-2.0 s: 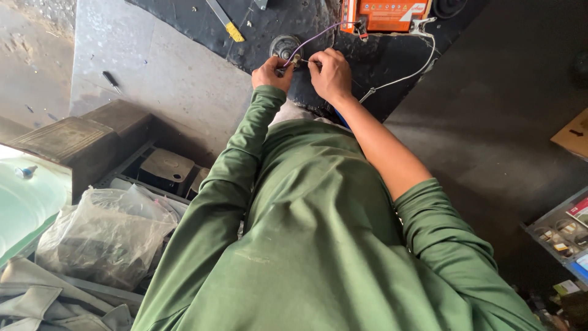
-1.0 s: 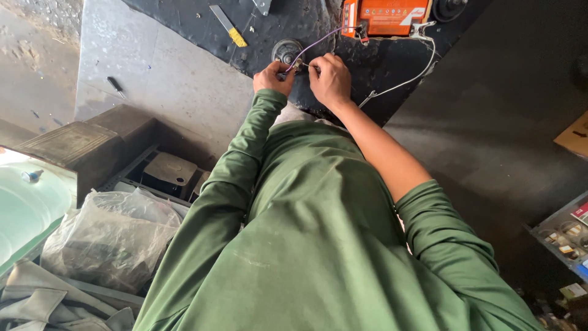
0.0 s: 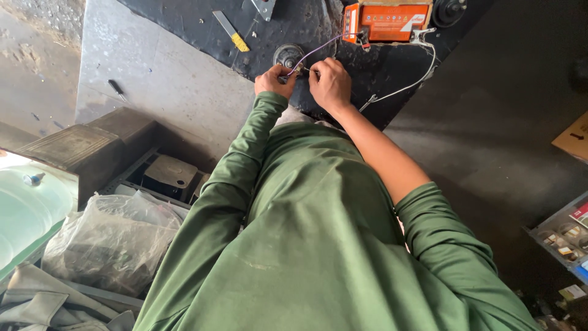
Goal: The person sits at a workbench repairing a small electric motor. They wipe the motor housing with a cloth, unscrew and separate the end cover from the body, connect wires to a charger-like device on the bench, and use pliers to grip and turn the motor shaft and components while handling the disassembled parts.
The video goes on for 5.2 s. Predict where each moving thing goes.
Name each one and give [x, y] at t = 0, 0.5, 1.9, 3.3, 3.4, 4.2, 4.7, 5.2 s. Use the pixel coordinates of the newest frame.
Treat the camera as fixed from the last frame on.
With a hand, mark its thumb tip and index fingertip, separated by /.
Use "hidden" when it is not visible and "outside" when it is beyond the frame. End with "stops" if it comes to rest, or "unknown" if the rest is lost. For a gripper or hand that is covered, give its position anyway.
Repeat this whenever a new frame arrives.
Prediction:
round black motor housing: [289, 59] [288, 59] [279, 53] [379, 123] [391, 128] [436, 151] [441, 152] [438, 134]
blue-handled pliers: hidden hidden [325, 91] [365, 96] [365, 96] hidden hidden hidden
purple wire: [315, 50] [314, 50] [317, 13] stops
left hand: [294, 74]/[290, 70] [295, 74]/[290, 70] [268, 64]/[271, 24] [365, 138]/[370, 106] [377, 143]/[383, 111] [430, 158]/[446, 126] [422, 162]/[445, 128] [412, 141]/[427, 104]
right hand: [312, 71]/[314, 72] [311, 71]/[314, 72] [319, 101]/[333, 83] [378, 144]/[388, 108] [387, 150]/[403, 112] [444, 170]/[462, 137] [461, 171]/[471, 137] [449, 170]/[471, 124]

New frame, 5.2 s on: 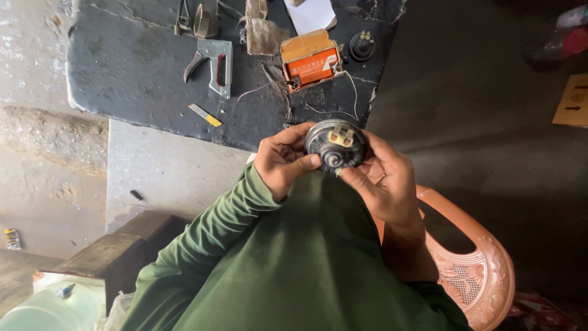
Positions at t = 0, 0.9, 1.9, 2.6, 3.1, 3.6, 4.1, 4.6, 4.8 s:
round black motor housing: [335, 146] [333, 140] [320, 139] [287, 137] [277, 139] [282, 141] [280, 168] [280, 160] [275, 146]
blue-handled pliers: hidden hidden hidden [332, 134] [349, 161] [346, 165] [337, 186] [342, 182] [349, 178]
left hand: [317, 159]/[322, 126] [311, 149]/[325, 127] [314, 153]/[323, 124] [289, 152]/[282, 115] [288, 160]/[266, 116] [291, 165]/[275, 115] [293, 182]/[281, 150] [296, 176]/[278, 145] [282, 162]/[275, 130]
right hand: [343, 172]/[350, 129] [339, 174]/[352, 127] [342, 138]/[347, 132] [328, 154]/[328, 151] [366, 177]/[347, 160] [366, 176]/[363, 162] [354, 201]/[352, 180] [360, 202]/[353, 175] [366, 218]/[350, 191]

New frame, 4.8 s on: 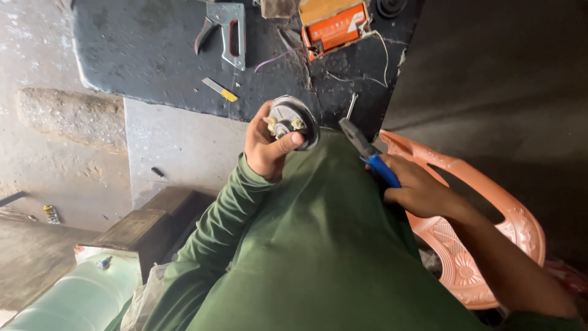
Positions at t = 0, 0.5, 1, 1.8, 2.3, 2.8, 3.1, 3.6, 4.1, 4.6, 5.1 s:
round black motor housing: [293, 123] [317, 127] [315, 118] [318, 121] [310, 101] [316, 104] [312, 103] [324, 96] [316, 104] [330, 122] [340, 129]
blue-handled pliers: [370, 154] [390, 171] [379, 161] [366, 158] [369, 139] [373, 152] [368, 150] [366, 144] [362, 149] [375, 145] [415, 145]
left hand: [302, 140]/[293, 106] [316, 141]/[319, 103] [326, 130]/[311, 105] [327, 136]/[317, 112] [323, 104]/[308, 89] [302, 82]/[320, 114] [321, 96]/[315, 102] [334, 118]/[311, 91] [330, 120]/[305, 101] [337, 142]/[330, 101] [323, 145]/[343, 118]
right hand: [388, 195]/[371, 167] [400, 191]/[391, 140] [400, 186]/[388, 139] [384, 178]/[374, 160] [387, 170]/[377, 151] [391, 181]/[373, 138] [391, 179]/[377, 138] [382, 172]/[374, 146] [378, 173]/[370, 154] [383, 171]/[370, 152] [415, 161]/[417, 123]

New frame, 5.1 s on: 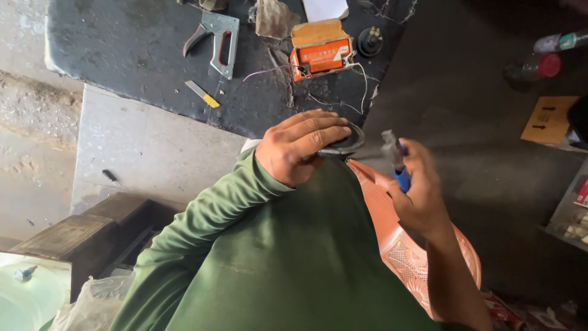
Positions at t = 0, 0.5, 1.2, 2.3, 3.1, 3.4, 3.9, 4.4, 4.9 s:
round black motor housing: [340, 141] [321, 159] [314, 154] [310, 116] [309, 98] [307, 96] [312, 99] [297, 140] [293, 152]
blue-handled pliers: [398, 165] [381, 161] [353, 165] [387, 156] [344, 161] [343, 160] [341, 160] [339, 186] [339, 190]
left hand: [320, 155]/[346, 130] [314, 167]/[331, 143] [327, 171]/[321, 144] [294, 92]/[314, 99] [298, 88]/[315, 90] [294, 87]/[311, 87] [297, 88]/[316, 91] [299, 157]/[305, 135] [302, 167]/[291, 140]
right hand: [397, 180]/[401, 145] [399, 170]/[400, 141] [361, 175]/[359, 160] [372, 179]/[370, 162] [346, 192]/[334, 157] [346, 193]/[334, 165] [339, 190]/[332, 165] [353, 201]/[342, 184] [354, 206]/[344, 186]

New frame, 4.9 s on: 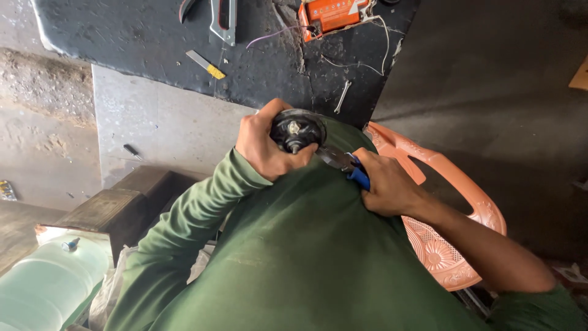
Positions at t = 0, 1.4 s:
round black motor housing: [298, 132] [279, 103]
blue-handled pliers: [351, 168] [368, 133]
left hand: [309, 148]/[296, 119] [274, 89]/[288, 87]
right hand: [367, 184]/[356, 164] [377, 169]/[363, 146]

